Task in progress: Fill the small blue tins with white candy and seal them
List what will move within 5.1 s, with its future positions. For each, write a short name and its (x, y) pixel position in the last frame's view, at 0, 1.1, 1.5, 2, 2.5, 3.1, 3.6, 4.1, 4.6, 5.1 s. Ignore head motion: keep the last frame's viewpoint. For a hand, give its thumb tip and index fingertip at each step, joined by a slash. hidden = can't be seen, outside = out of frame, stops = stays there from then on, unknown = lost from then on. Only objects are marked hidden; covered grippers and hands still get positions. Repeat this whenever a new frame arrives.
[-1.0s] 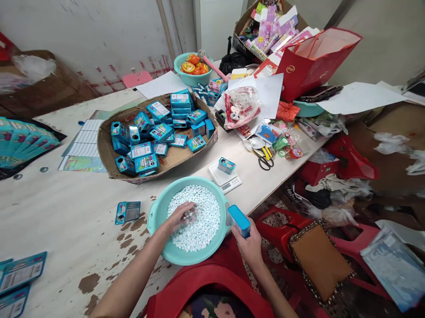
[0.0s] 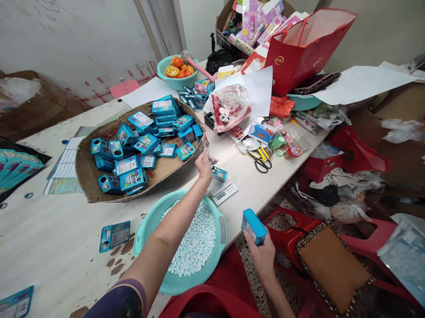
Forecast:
small blue tin: (254, 227) (264, 214) (273, 226) (261, 215) (240, 214) stops
small blue tin: (220, 174) (220, 174) (220, 174) (220, 174) (220, 174) (220, 174) (222, 182) (209, 226) (197, 236) (66, 271)
left hand: (206, 148)/(210, 159) (241, 209)/(242, 208) (246, 206)/(250, 206) (207, 198)/(208, 197) (208, 167)/(209, 167) (195, 191)/(196, 187) (224, 188)/(223, 179) (186, 207)/(196, 209) (188, 250)/(189, 223) (64, 275)/(53, 270)
right hand: (247, 231)/(253, 223) (261, 212)/(263, 210) (270, 224)/(273, 220) (258, 216)/(261, 213) (235, 216)/(241, 207) (244, 228)/(252, 213) (236, 206)/(244, 190) (213, 233)/(212, 220) (200, 242)/(205, 227) (196, 240)/(199, 226)

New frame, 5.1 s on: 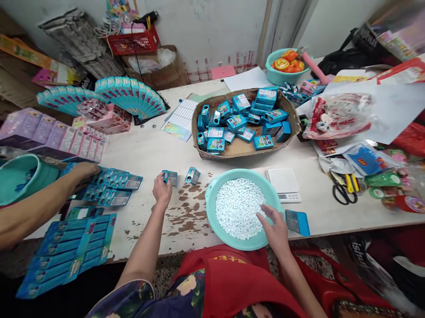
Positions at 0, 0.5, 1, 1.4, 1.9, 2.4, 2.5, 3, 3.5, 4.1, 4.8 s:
small blue tin: (297, 223) (297, 223) (297, 223) (297, 223) (297, 223) (297, 223) (297, 223) (297, 223) (297, 223) (296, 219) (312, 244)
small blue tin: (170, 178) (187, 172) (182, 177) (169, 178) stops
small blue tin: (193, 176) (193, 176) (193, 176) (193, 176) (193, 176) (193, 176) (193, 176) (193, 176) (193, 176) (181, 178) (180, 178)
left hand: (169, 179)/(164, 173) (195, 172)/(185, 165) (188, 184)/(182, 172) (167, 179)/(168, 176) (192, 186)/(192, 186) (179, 183)/(179, 183) (170, 180)/(170, 180) (180, 192)/(180, 192) (168, 180)/(166, 177) (182, 175)/(177, 168) (248, 235)/(261, 229)
right hand: (259, 213)/(262, 205) (259, 213)/(262, 207) (257, 212)/(260, 207) (258, 215)/(261, 209) (259, 217)/(262, 211) (259, 217)/(262, 211) (259, 217)/(262, 211) (259, 218)/(262, 212) (258, 217)/(261, 211) (300, 222)/(321, 220) (327, 256)/(319, 245)

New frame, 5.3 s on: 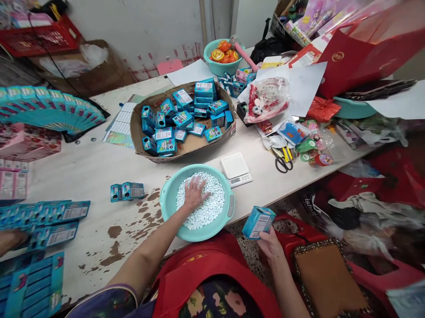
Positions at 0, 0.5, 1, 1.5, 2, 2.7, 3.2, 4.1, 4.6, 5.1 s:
small blue tin: (259, 223) (248, 221) (242, 220) (232, 208) (211, 206) (213, 202) (212, 198) (215, 209) (216, 201) (207, 205)
left hand: (207, 191)/(204, 181) (220, 192)/(215, 184) (215, 193)/(206, 189) (210, 198)/(210, 198) (196, 188)/(197, 187) (199, 181)/(198, 183) (200, 180)/(200, 182) (215, 185)/(214, 178) (203, 198)/(202, 200) (190, 184)/(192, 188)
right hand: (260, 230)/(258, 217) (250, 224)/(250, 212) (246, 218)/(244, 209) (230, 209)/(235, 198) (208, 208)/(208, 200) (208, 204)/(210, 197) (207, 200)/(209, 193) (211, 212)/(214, 202) (213, 204)/(218, 197) (204, 207)/(205, 199)

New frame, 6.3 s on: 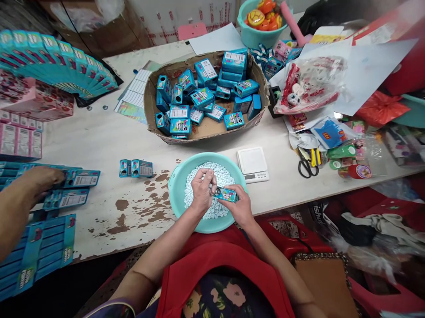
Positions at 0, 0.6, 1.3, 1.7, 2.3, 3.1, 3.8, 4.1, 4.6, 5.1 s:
small blue tin: (225, 194) (223, 186) (261, 159) stops
small blue tin: (181, 126) (181, 126) (180, 124) (228, 199) (234, 196) (224, 199) (225, 197) (224, 195) (224, 194) (231, 204)
left hand: (213, 171)/(212, 176) (205, 166)/(208, 170) (195, 128)/(179, 115) (225, 189)/(229, 181) (231, 198)/(230, 199) (210, 175)/(212, 178) (215, 171)/(215, 176) (215, 172)/(215, 170) (217, 172)/(220, 172) (235, 193)/(237, 184)
right hand: (220, 198)/(224, 189) (218, 192)/(222, 183) (258, 159)/(267, 154) (228, 208)/(239, 180) (229, 199)/(238, 193) (220, 201)/(224, 193) (219, 198)/(224, 189) (221, 197)/(225, 188) (220, 197)/(223, 189) (228, 210)/(234, 200)

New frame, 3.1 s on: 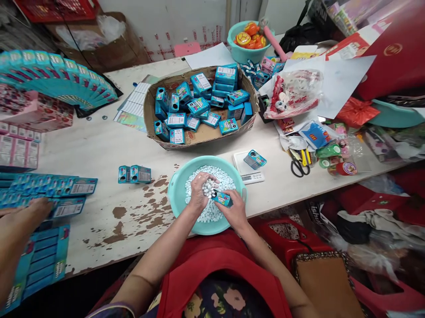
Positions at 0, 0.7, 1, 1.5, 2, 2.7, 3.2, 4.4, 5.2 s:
left hand: (207, 175)/(209, 178) (212, 171)/(212, 176) (212, 171)/(212, 170) (213, 171)/(217, 172) (232, 194)/(233, 185) (208, 184)/(206, 183) (205, 173)/(204, 176) (212, 169)/(213, 177) (203, 169)/(203, 176)
right hand: (218, 201)/(221, 193) (217, 198)/(221, 189) (218, 196)/(222, 188) (217, 197)/(220, 189) (226, 208)/(231, 199) (217, 198)/(221, 191) (213, 199)/(217, 191) (219, 197)/(223, 188) (222, 197)/(225, 187)

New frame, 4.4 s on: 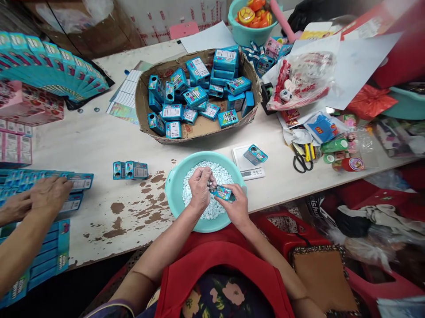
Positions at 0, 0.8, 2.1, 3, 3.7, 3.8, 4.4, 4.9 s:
small blue tin: (256, 155) (256, 155) (236, 146) (147, 169) stops
small blue tin: (222, 193) (223, 191) (268, 163) hidden (253, 152) stops
small blue tin: (228, 118) (228, 118) (228, 118) (223, 118) (251, 183) (256, 188) (264, 201) (251, 202)
left hand: (209, 168)/(210, 176) (199, 167)/(200, 175) (234, 152)/(232, 141) (179, 173)/(182, 166) (219, 210)/(211, 196) (221, 209)/(216, 197) (210, 184)/(213, 189) (207, 177)/(209, 180)
right hand: (217, 196)/(221, 187) (219, 196)/(224, 185) (266, 164)/(274, 161) (212, 119)/(226, 109) (264, 184)/(255, 176) (265, 191)/(261, 182) (268, 206)/(272, 193) (243, 209)/(248, 197)

